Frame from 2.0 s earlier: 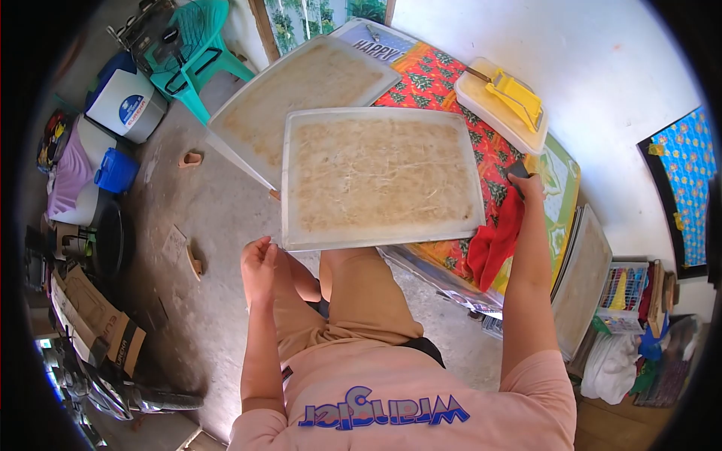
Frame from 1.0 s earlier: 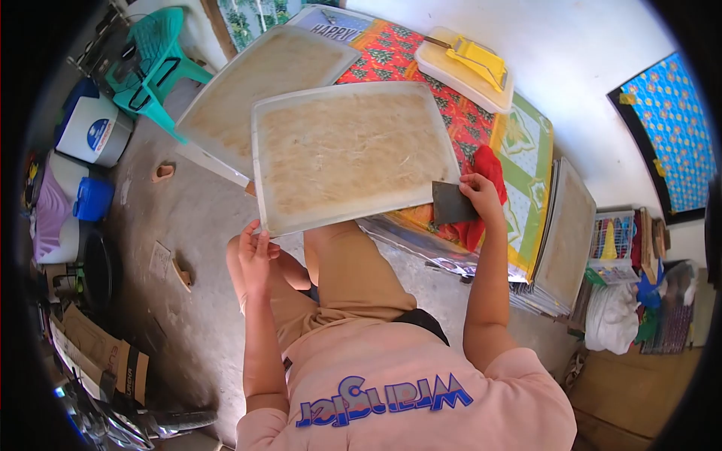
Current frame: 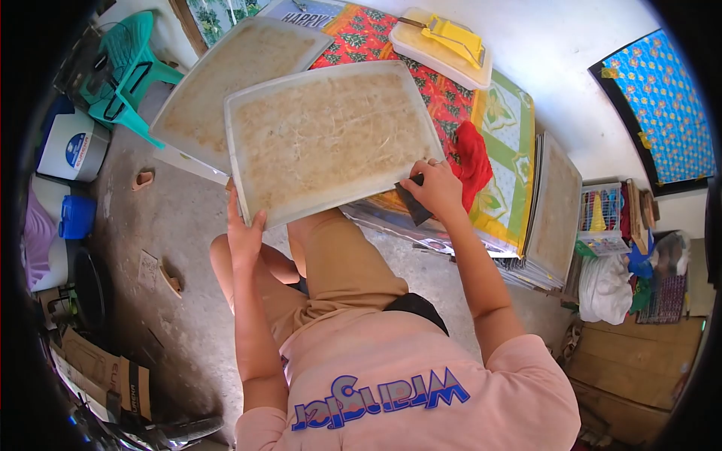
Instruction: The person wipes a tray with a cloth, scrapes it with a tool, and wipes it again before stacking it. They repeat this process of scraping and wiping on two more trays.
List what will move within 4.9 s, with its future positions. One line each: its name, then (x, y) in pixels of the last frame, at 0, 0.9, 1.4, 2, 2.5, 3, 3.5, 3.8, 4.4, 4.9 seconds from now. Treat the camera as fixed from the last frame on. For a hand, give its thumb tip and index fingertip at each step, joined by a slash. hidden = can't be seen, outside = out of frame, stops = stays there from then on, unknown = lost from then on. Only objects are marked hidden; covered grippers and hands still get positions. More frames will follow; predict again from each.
dark flat scraper: (413, 201) (408, 206) (409, 207) (422, 201) (439, 180) stops
right hand: (405, 183)/(416, 178) (397, 189)/(408, 184) (400, 188)/(411, 184) (416, 180)/(427, 178) (434, 160)/(445, 158) stops

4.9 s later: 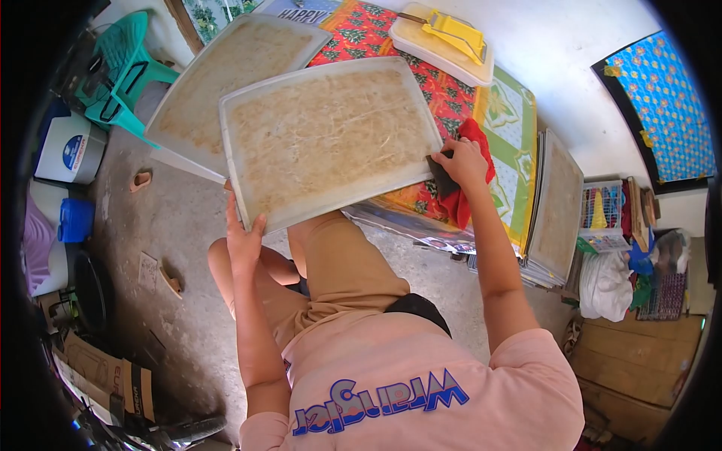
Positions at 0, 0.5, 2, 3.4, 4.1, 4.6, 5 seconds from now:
dark flat scraper: (441, 177) (441, 178) (443, 179) (441, 179) (440, 181) (435, 138) (431, 123)
right hand: (436, 157)/(446, 155) (434, 157)/(444, 154) (437, 160)/(446, 155) (433, 161)/(442, 156) (432, 161)/(441, 157) (431, 119)/(441, 117) (429, 104)/(441, 103)

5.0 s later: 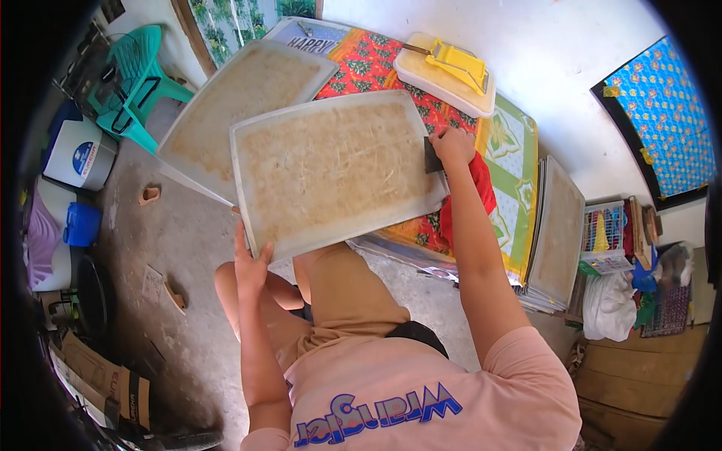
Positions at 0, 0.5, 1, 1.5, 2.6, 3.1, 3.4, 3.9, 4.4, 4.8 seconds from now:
dark flat scraper: (433, 156) (434, 154) (433, 154) (432, 155) (438, 160) (435, 164) (427, 152) (447, 146) (449, 145) (446, 140)
right hand: (432, 137)/(443, 135) (432, 137)/(444, 134) (430, 137)/(442, 134) (427, 138)/(438, 136) (438, 141)/(450, 143) (437, 145)/(449, 147) (432, 136)/(445, 140) (432, 131)/(444, 124) (430, 141)/(435, 126) (429, 138)/(432, 124)

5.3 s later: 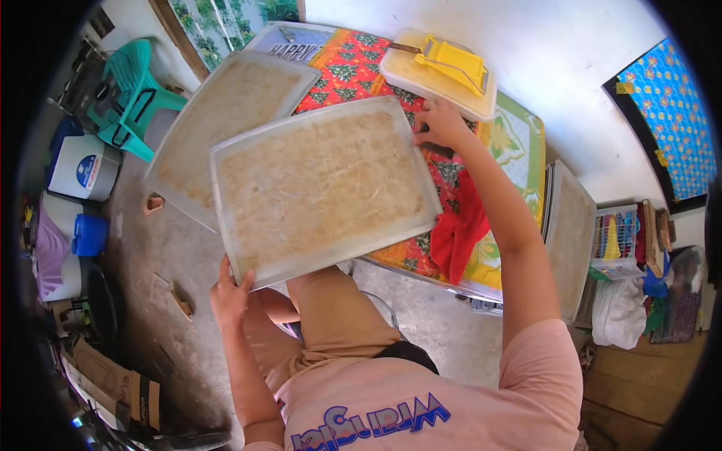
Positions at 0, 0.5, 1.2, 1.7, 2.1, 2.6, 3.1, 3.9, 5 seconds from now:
stained metal baking tray: (324, 186) (322, 187) (324, 185) (317, 194) (313, 199) (315, 201) (314, 210) (323, 216) (319, 216)
dark flat scraper: (437, 148) (437, 148) (446, 159) (413, 180) (363, 201) (366, 203) (342, 212) (259, 223) (260, 230)
left hand: (250, 274)/(230, 256) (250, 275)/(230, 257) (252, 269)/(227, 248) (259, 277)/(231, 254) (263, 278)/(231, 256) (265, 278)/(233, 255) (276, 292)/(246, 266) (289, 298)/(260, 266) (290, 299)/(255, 268)
right hand: (416, 144)/(421, 130) (415, 148)/(419, 133) (428, 155)/(435, 140) (398, 161)/(412, 162) (355, 197)/(370, 170) (358, 199)/(375, 173) (335, 203)/(346, 186) (246, 207)/(245, 203) (244, 213)/(243, 211)

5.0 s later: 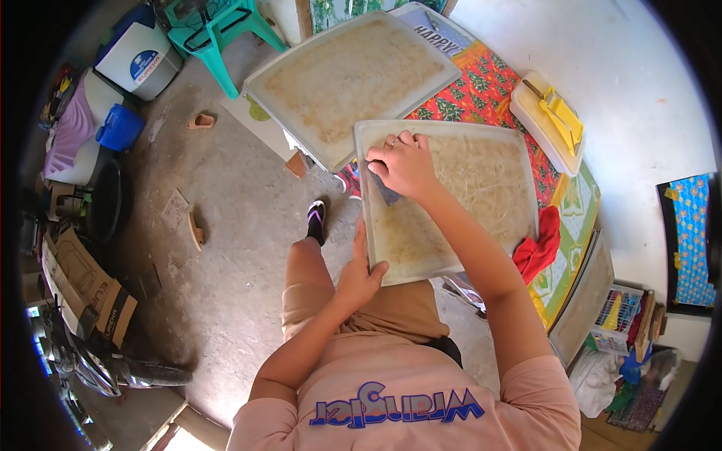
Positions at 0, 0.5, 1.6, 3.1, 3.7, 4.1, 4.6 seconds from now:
dark flat scraper: (386, 188) (382, 191) (396, 186) (396, 116) (387, 94) stops
red cloth: (537, 245) (537, 245) (537, 245) (537, 245) (537, 245) (525, 249) (369, 178)
left hand: (382, 265)/(358, 222) (382, 266)/(359, 225) (382, 266)/(356, 225) (382, 265)/(357, 224) (362, 256)/(354, 235) (352, 238)/(347, 226) (360, 230)/(351, 207)
right hand: (374, 165)/(376, 162) (369, 170)/(368, 166) (370, 160)/(372, 159) (410, 110)/(410, 98) (509, 198)/(533, 197) (535, 247)/(549, 222) (372, 171)/(365, 153)

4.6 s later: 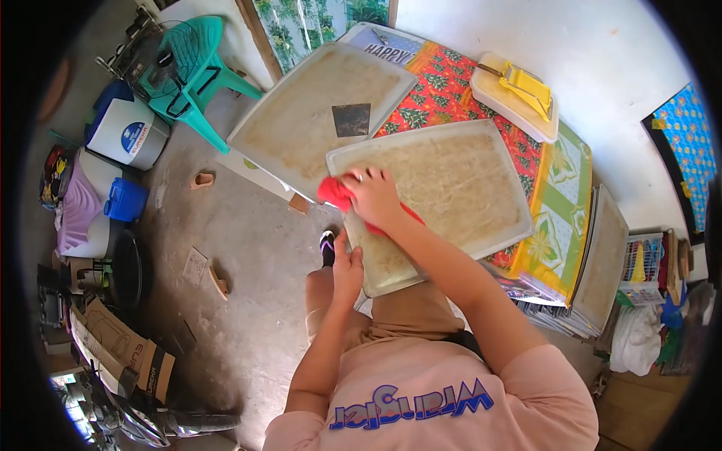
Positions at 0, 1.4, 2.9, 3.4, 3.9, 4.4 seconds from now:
red cloth: (352, 200) (338, 192) (368, 197) (425, 168) (499, 163) (521, 257)
right hand: (353, 193)/(342, 179) (329, 182)/(328, 164) (341, 187)/(337, 177) (407, 143)/(411, 134) (496, 140)/(500, 135) (521, 255)/(525, 247)

